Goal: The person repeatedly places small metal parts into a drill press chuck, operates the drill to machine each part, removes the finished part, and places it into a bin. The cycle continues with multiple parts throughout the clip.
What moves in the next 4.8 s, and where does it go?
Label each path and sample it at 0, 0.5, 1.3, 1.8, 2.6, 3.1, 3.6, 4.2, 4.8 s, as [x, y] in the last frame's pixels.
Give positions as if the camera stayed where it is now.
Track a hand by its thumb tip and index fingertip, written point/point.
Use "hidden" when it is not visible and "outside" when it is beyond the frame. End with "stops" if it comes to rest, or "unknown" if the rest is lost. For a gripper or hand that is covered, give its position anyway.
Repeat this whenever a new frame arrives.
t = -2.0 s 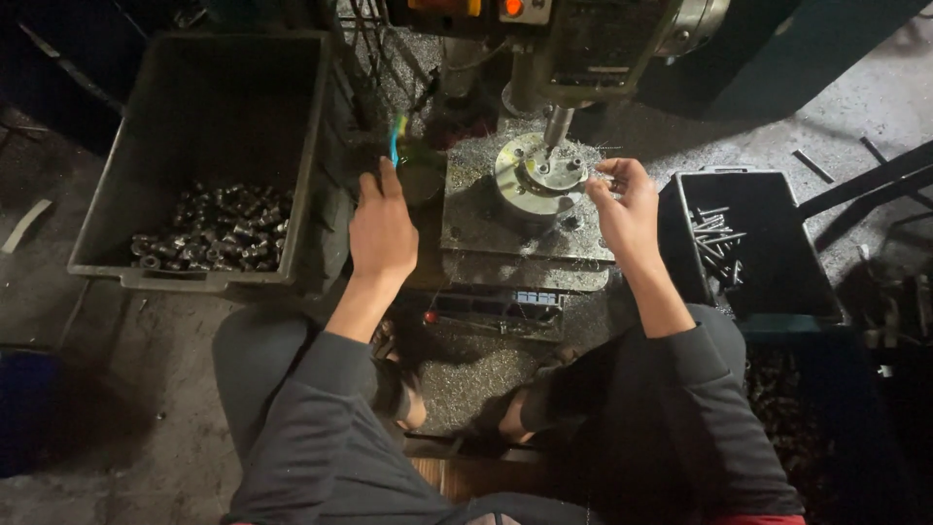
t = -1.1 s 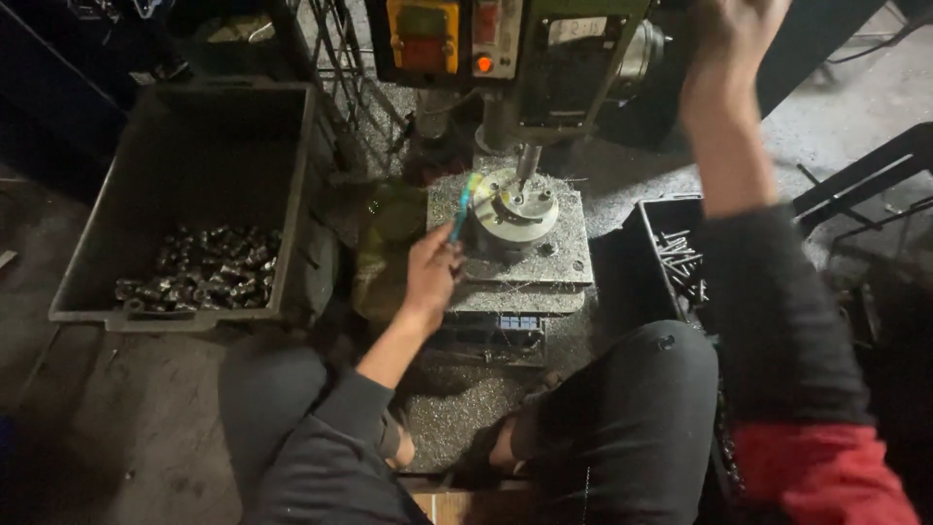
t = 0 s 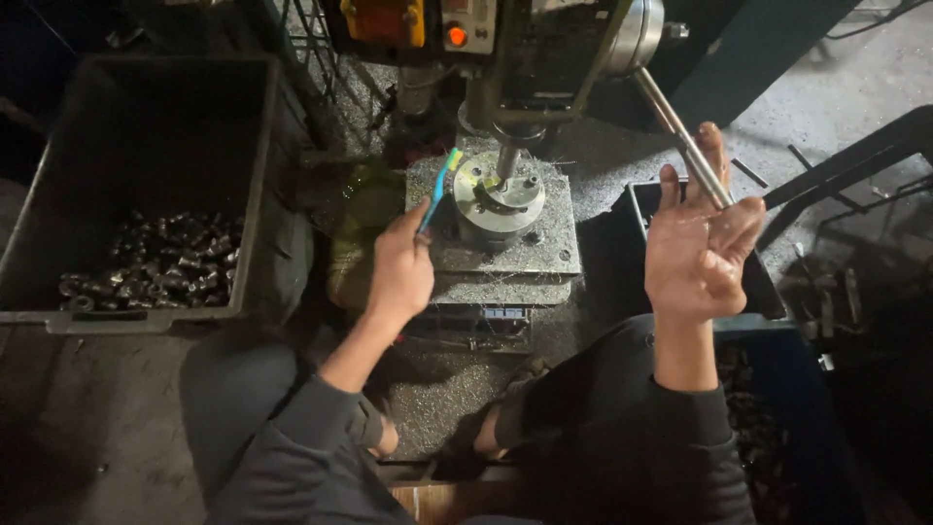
blue toothbrush: [437, 193] [350, 201] [370, 213] stops
drill press feed handle: [682, 134] [617, 157] [580, 124] [580, 124] [580, 124] [580, 124] [580, 124] [580, 124] hidden
small metal part: hidden hidden hidden hidden [215, 157] [418, 205] [468, 267] [459, 263] [455, 231]
left hand: [420, 237]/[428, 199] [357, 237]/[329, 196] [213, 193]/[201, 187] [221, 224]/[223, 223] [201, 164]/[212, 147] [423, 210]/[438, 197] [464, 278]/[477, 272] [459, 270]/[470, 267] [452, 237]/[467, 230]
right hand: [698, 255]/[720, 247] [709, 228]/[698, 192] [571, 254]/[571, 253] [574, 250]/[579, 255] [562, 253]/[564, 258] [557, 257]/[562, 251] [558, 252]/[560, 242] [562, 246]/[564, 230] [525, 229]/[528, 182]

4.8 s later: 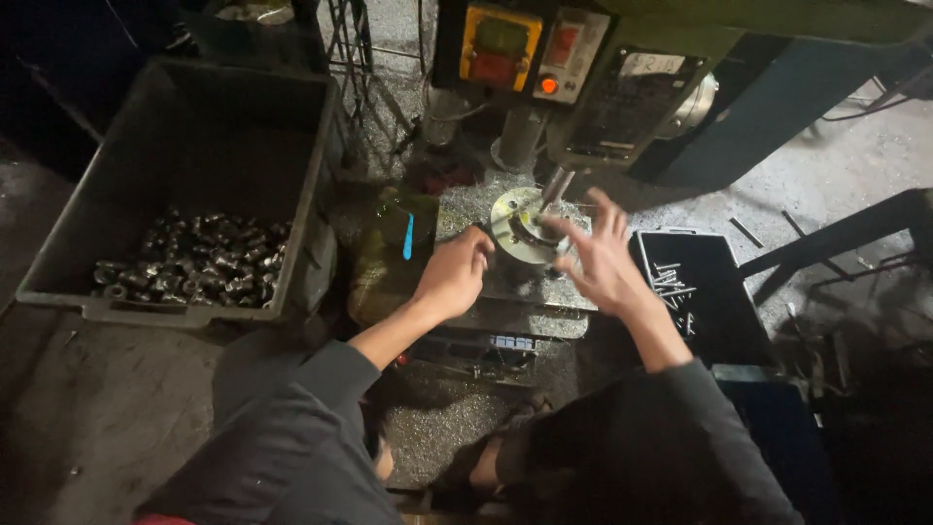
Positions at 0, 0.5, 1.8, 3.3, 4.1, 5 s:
thin metal pin: hidden hidden hidden [610, 247] [595, 252] [584, 247]
small metal part: [480, 251] hidden hidden [535, 218] [536, 220] [517, 221]
left hand: [477, 257]/[491, 252] [502, 215]/[520, 194] [536, 244]/[535, 228] [538, 224]/[542, 178] [530, 226]/[526, 221] [516, 211]/[519, 205]
right hand: [550, 255]/[552, 213] [554, 287]/[550, 269] [582, 264]/[574, 275] [591, 256]/[606, 232] [577, 260]/[590, 238] [557, 257]/[585, 223]

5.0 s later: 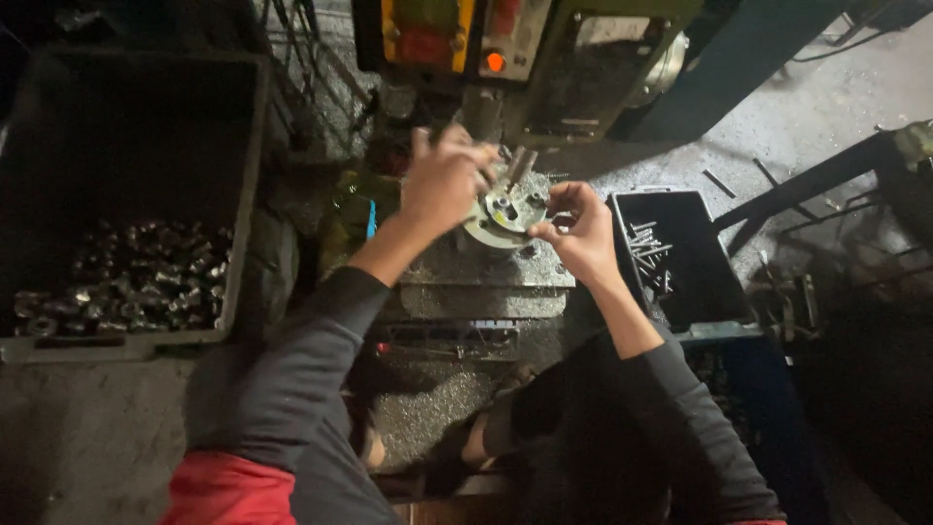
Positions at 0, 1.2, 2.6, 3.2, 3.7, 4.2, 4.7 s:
blue toothbrush: [372, 219] [341, 208] [448, 233] [448, 227] [316, 204] [329, 218] [334, 217]
drill press feed handle: hidden hidden hidden [666, 143] [643, 156] [607, 145] [607, 145]
thin metal pin: [557, 217] [579, 212] hidden hidden hidden [594, 215] [554, 237]
left hand: [482, 184]/[485, 177] [351, 243]/[343, 217] [439, 261]/[447, 223] [439, 256]/[446, 214] [325, 247]/[302, 199] [344, 229]/[309, 205] [155, 159]/[131, 147]
right hand: [529, 230]/[556, 192] [564, 210]/[585, 198] outside [764, 235]/[801, 181] [708, 250]/[735, 212] [596, 232]/[598, 213] [547, 247]/[542, 227]

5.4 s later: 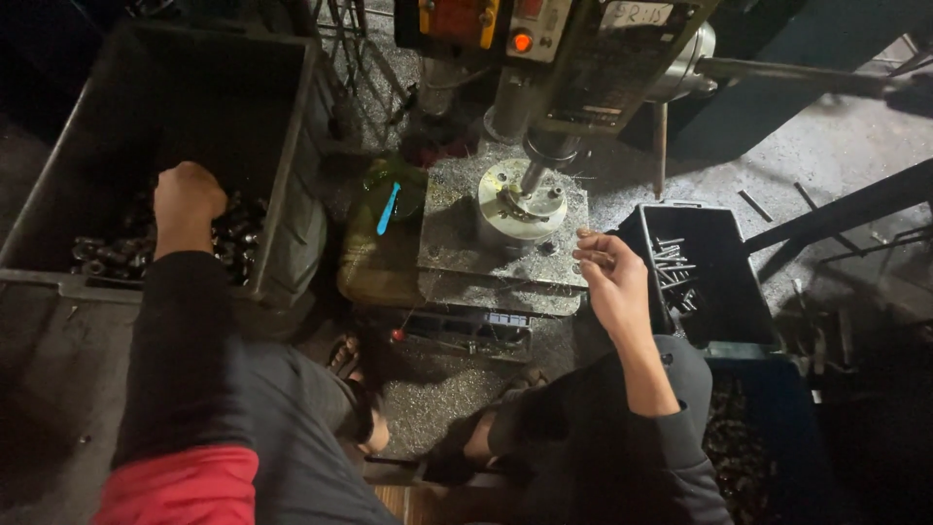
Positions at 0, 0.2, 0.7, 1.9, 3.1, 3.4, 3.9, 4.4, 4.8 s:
small metal part: [522, 195] [522, 195] [522, 195] [522, 195] [522, 195] [522, 195] [541, 201] [574, 227] hidden
small metal part: hidden hidden [323, 135] [403, 159] hidden hidden hidden hidden [484, 193]
left hand: [211, 208]/[204, 203] [219, 175]/[207, 160] [316, 117]/[324, 104] [408, 165]/[420, 145] [485, 211]/[504, 174] [507, 212]/[530, 190] [540, 207]/[534, 198] [563, 250]/[558, 218] [481, 199]/[505, 179]
right hand: [586, 263]/[576, 252] [581, 261]/[573, 253] [577, 262]/[574, 249] [579, 265]/[575, 252] [571, 269]/[575, 259] [555, 286]/[565, 253] [555, 274]/[572, 258] [613, 249]/[596, 254] [751, 362]/[778, 346]

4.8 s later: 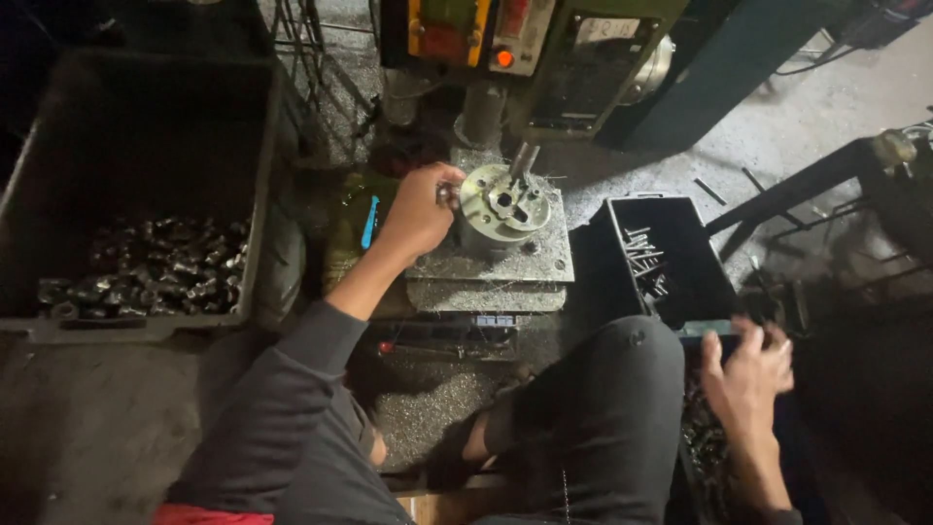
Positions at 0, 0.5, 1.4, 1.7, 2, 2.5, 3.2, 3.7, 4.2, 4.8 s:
thin metal pin: hidden hidden hidden hidden [612, 177] [567, 221] [561, 223] [563, 225] [556, 216] [560, 187]
small metal part: [446, 193] [446, 191] [462, 195] [469, 187] [493, 192] [508, 196] stops
left hand: [444, 199]/[466, 177] [454, 206]/[452, 177] [477, 212]/[479, 171] [487, 207]/[488, 164] [499, 209]/[508, 152] [498, 200]/[515, 173] [505, 202]/[520, 180] [503, 202]/[505, 187] [489, 188]/[514, 158] [384, 223]/[350, 205]
right hand: [711, 331]/[733, 313] [513, 259]/[501, 207] [511, 218]/[517, 208] [513, 214]/[529, 205] [593, 178]/[610, 169] [551, 229]/[558, 204] [546, 234]/[555, 205] [542, 236]/[555, 204] [524, 232]/[557, 203] [549, 201]/[573, 178]

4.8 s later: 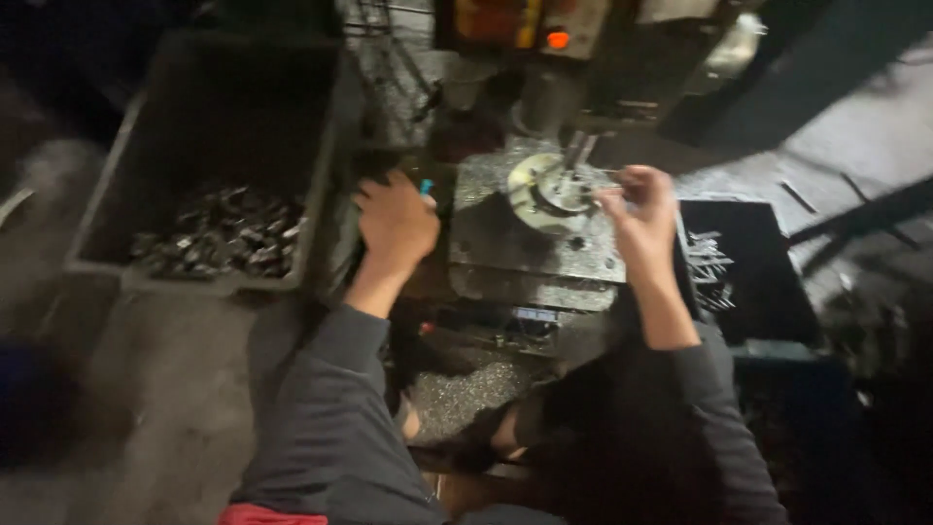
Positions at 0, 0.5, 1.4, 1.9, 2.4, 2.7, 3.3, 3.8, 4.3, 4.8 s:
blue toothbrush: [426, 190] [415, 187] [417, 188] [515, 209] [531, 207] [474, 166] [423, 189] [423, 199] stops
drill press feed handle: hidden hidden hidden hidden [832, 91] [788, 153] [707, 152] stops
thin metal pin: [615, 179] [629, 182] [635, 176] hidden hidden hidden [672, 210] [600, 252] stops
left hand: [433, 205]/[403, 185] [416, 215]/[409, 198] [403, 229]/[399, 197] [497, 243]/[511, 213] [509, 246]/[523, 205] [450, 234]/[460, 177] [423, 208]/[410, 177] [316, 156]/[276, 138] [237, 205]/[226, 203] [245, 200]/[224, 195]
right hand: [602, 193]/[630, 171] [611, 179]/[633, 167] [637, 171]/[646, 155] unknown

